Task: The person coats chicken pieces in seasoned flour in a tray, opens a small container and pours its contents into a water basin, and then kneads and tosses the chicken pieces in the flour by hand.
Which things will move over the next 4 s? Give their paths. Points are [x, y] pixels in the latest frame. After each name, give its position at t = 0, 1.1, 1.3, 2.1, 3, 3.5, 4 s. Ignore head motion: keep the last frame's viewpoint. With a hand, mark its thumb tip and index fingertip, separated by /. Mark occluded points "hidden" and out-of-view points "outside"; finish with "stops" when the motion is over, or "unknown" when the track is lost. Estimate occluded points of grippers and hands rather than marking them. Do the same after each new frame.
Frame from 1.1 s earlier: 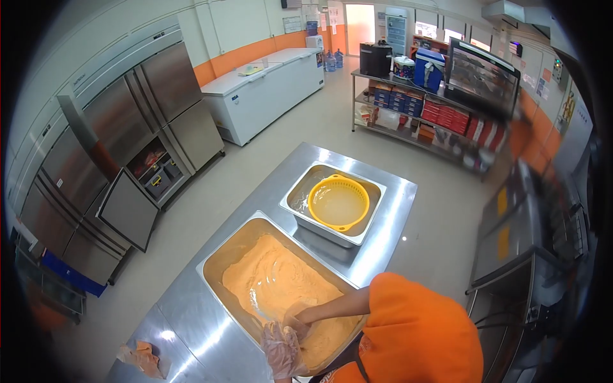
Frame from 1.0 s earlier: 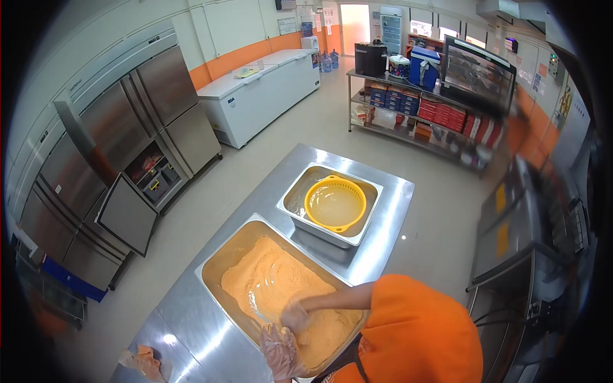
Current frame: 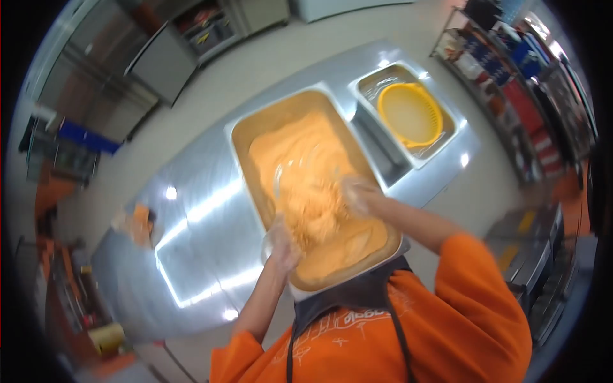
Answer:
flour-coated chicken pieces: [314, 216] [304, 201] [309, 192] [303, 198] [312, 219] [322, 219] [316, 219]
left hand: [285, 215]/[306, 214] [310, 227]/[302, 226] [322, 249]/[323, 253] [313, 244]/[305, 227] [309, 240]/[301, 220] [307, 226]/[303, 218] [306, 218]/[308, 214]
right hand: [347, 191]/[343, 194] [340, 191]/[338, 189] [354, 226]/[352, 225] [286, 153]/[293, 156] [315, 183]/[323, 185] [339, 190]/[341, 190] [368, 188]/[368, 184]

